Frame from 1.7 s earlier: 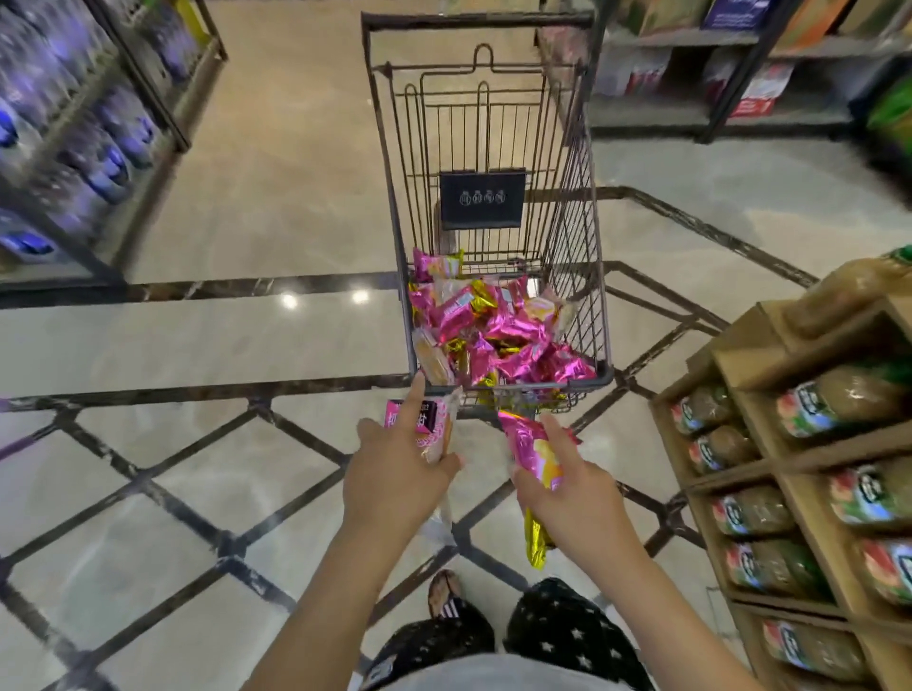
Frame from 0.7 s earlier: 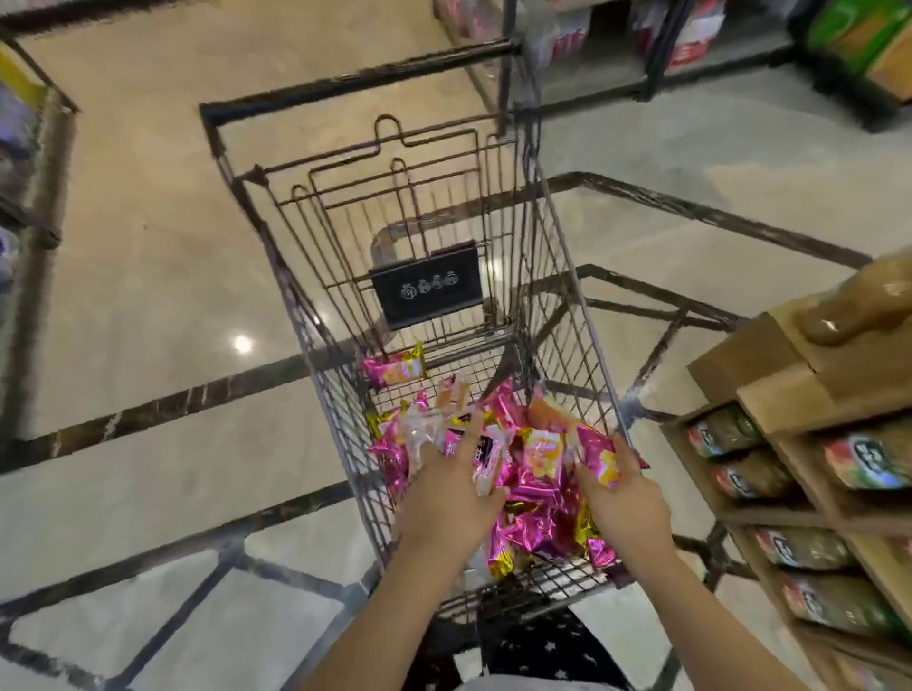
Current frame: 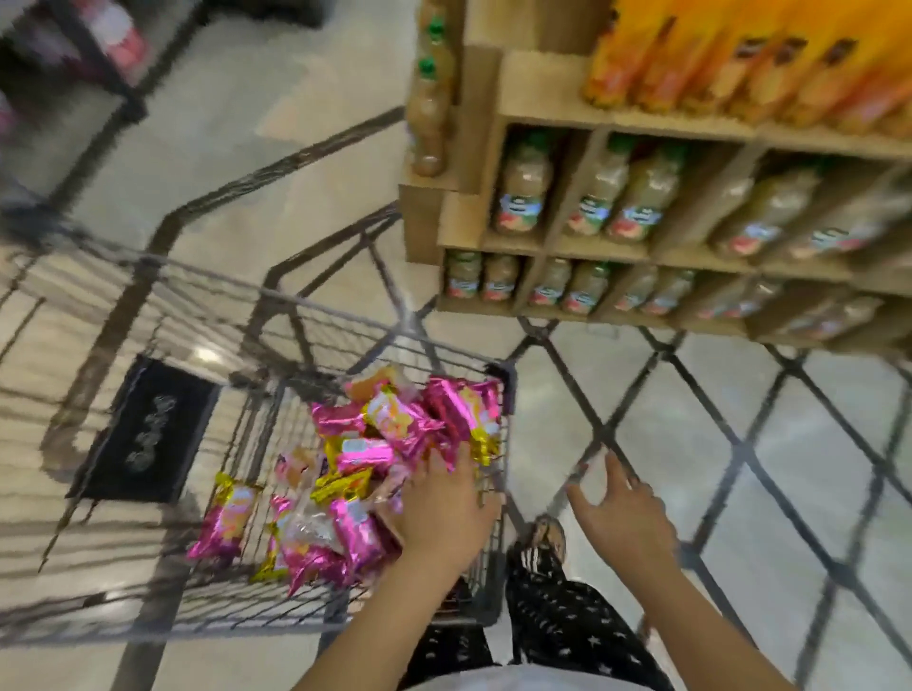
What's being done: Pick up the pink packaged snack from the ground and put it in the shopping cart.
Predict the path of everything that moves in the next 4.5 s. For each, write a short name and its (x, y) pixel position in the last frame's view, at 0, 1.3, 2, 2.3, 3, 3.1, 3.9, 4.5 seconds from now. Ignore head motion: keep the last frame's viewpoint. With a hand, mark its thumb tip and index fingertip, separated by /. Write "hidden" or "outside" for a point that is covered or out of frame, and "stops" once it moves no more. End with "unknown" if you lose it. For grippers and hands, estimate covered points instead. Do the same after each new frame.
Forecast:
left hand: (498, 488)/(461, 436) outside outside outside outside outside outside outside
right hand: (572, 477)/(613, 446) outside outside outside outside outside outside outside

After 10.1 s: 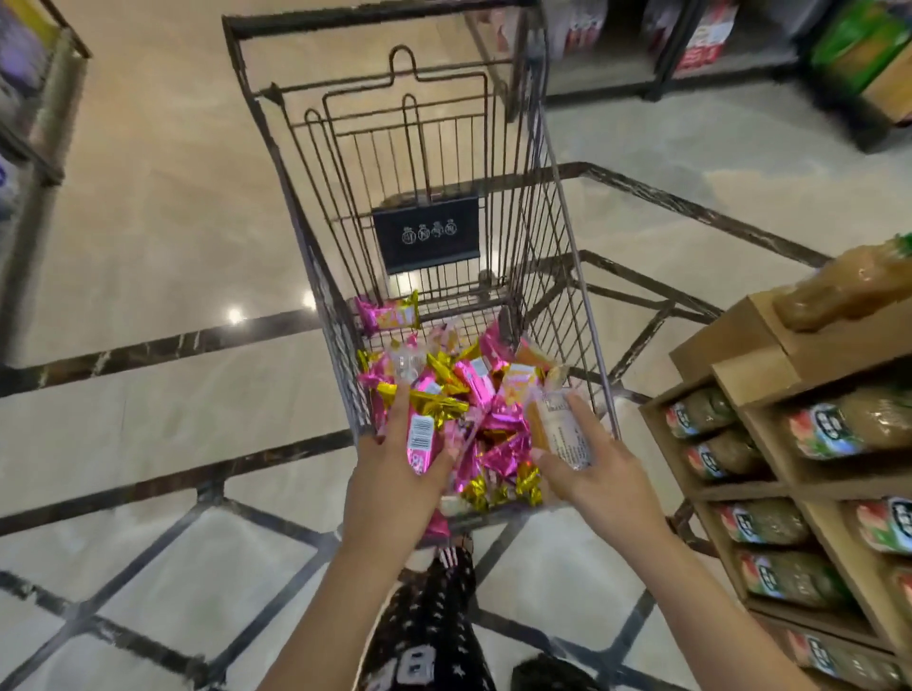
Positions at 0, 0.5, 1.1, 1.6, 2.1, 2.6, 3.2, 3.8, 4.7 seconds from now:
pink and gold snack packet: (422, 439) (432, 333) hidden hidden hidden hidden hidden hidden hidden
clear-wrapped bread snack: (560, 430) (504, 374) (501, 374) (501, 374) hidden hidden hidden hidden hidden
left hand: (457, 438)/(403, 372) (455, 331)/(408, 280) (654, 590)/(664, 510) outside outside unknown
right hand: (537, 447)/(570, 388) (512, 375)/(562, 343) (718, 628)/(797, 633) outside outside unknown

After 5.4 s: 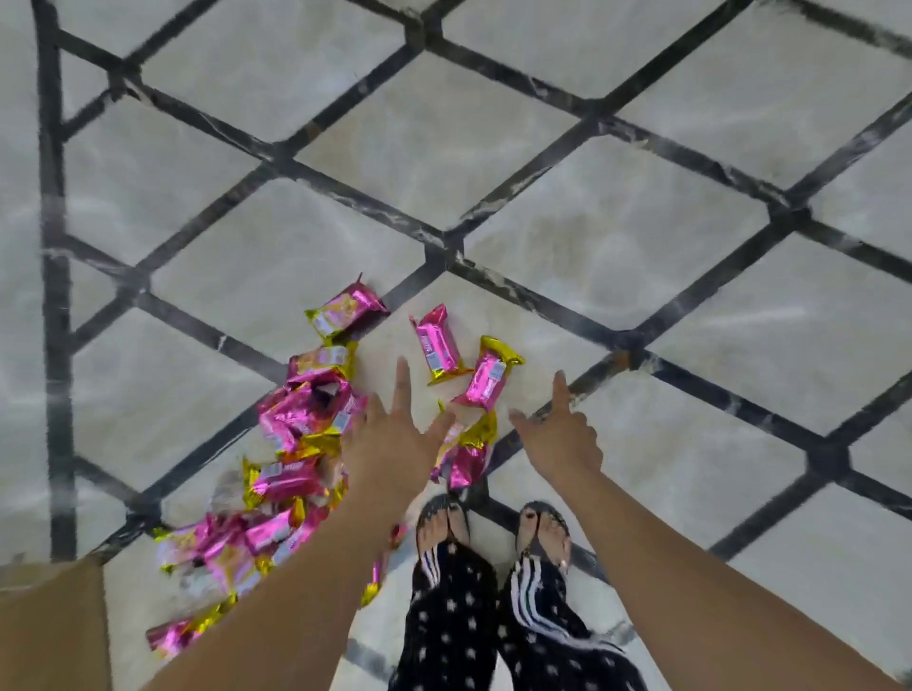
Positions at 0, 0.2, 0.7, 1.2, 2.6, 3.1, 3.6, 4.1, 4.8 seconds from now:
pink and gold snack packet: (437, 343) (437, 343) (440, 334) (445, 325) hidden hidden hidden hidden hidden
pink and gold snack packet: (489, 375) (489, 375) (498, 362) (538, 325) hidden hidden hidden hidden hidden
left hand: (453, 402)/(399, 351) (456, 359)/(405, 324) (452, 345)/(420, 307) (468, 346)/(434, 270) unknown
right hand: (510, 402)/(563, 365) (470, 394)/(521, 358) (486, 377)/(518, 336) (521, 332)/(563, 270) unknown

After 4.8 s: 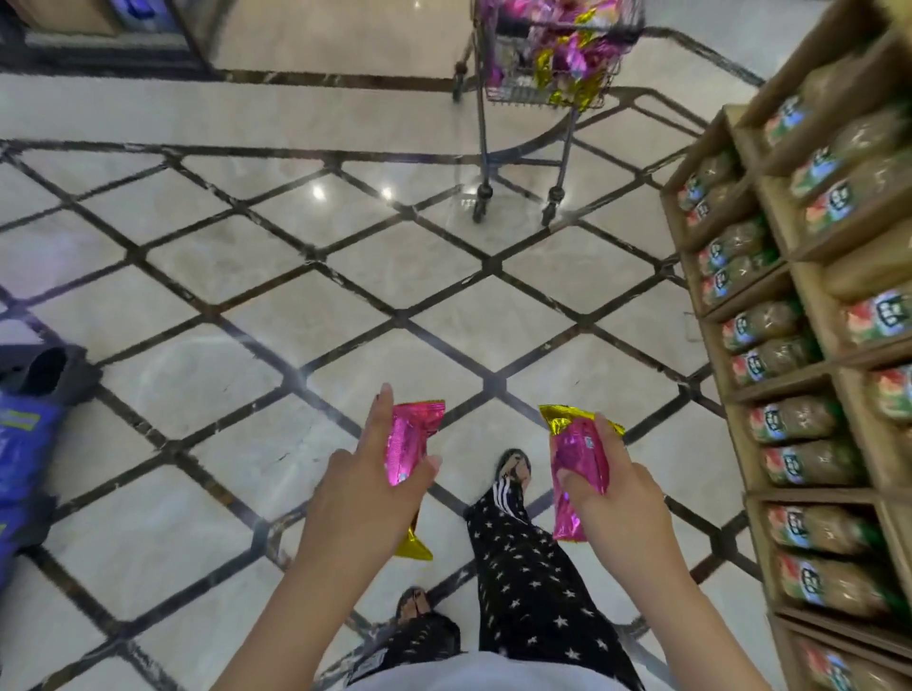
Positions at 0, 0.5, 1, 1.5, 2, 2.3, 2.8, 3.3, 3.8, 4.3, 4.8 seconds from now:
pink and gold snack packet: (409, 446) (544, 163) (495, 17) outside outside outside outside hidden hidden hidden hidden
pink and gold snack packet: (577, 459) (630, 262) (577, 130) (580, 52) outside outside (589, 3) outside outside hidden hidden
left hand: (437, 447)/(385, 377) (567, 175)/(526, 108) (511, 27)/outside outside outside outside outside outside (624, 65)/(659, 63) (644, 140)/(688, 156) (793, 202)/(842, 232)
right hand: (564, 462)/(591, 404) (638, 213)/(663, 169) (572, 50)/(591, 24) outside outside outside outside outside/(649, 17) (631, 97)/(663, 129) (620, 173)/(630, 221) (786, 212)/(778, 268)

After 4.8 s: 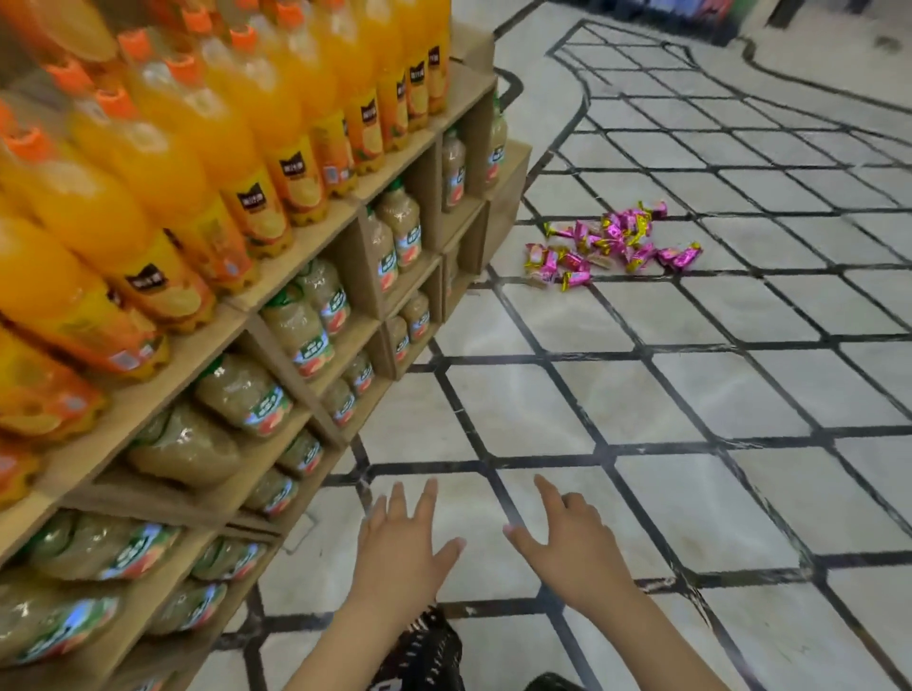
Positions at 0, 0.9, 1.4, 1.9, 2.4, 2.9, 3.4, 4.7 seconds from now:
clear-wrapped cake with pink and black label: (539, 278) (539, 278) (539, 278) (539, 278) (539, 278) (540, 281) (553, 249) (615, 97)
pink and gold snack packet: (576, 279) (576, 279) (576, 279) (576, 279) (576, 279) (569, 280) (577, 254) (691, 108)
left hand: (463, 527)/(428, 466) (571, 317)/(554, 277) (600, 250)/(585, 224) (589, 184)/(577, 171) (558, 258)/(553, 245) (539, 290)/(542, 271) (556, 263)/(554, 238) (623, 110)/(612, 83)
right hand: (506, 516)/(538, 467) (610, 317)/(632, 309) (641, 244)/(661, 245) (632, 198)/(647, 201) (590, 258)/(600, 252) (569, 288)/(572, 271) (571, 260)/(579, 244) (684, 110)/(705, 97)

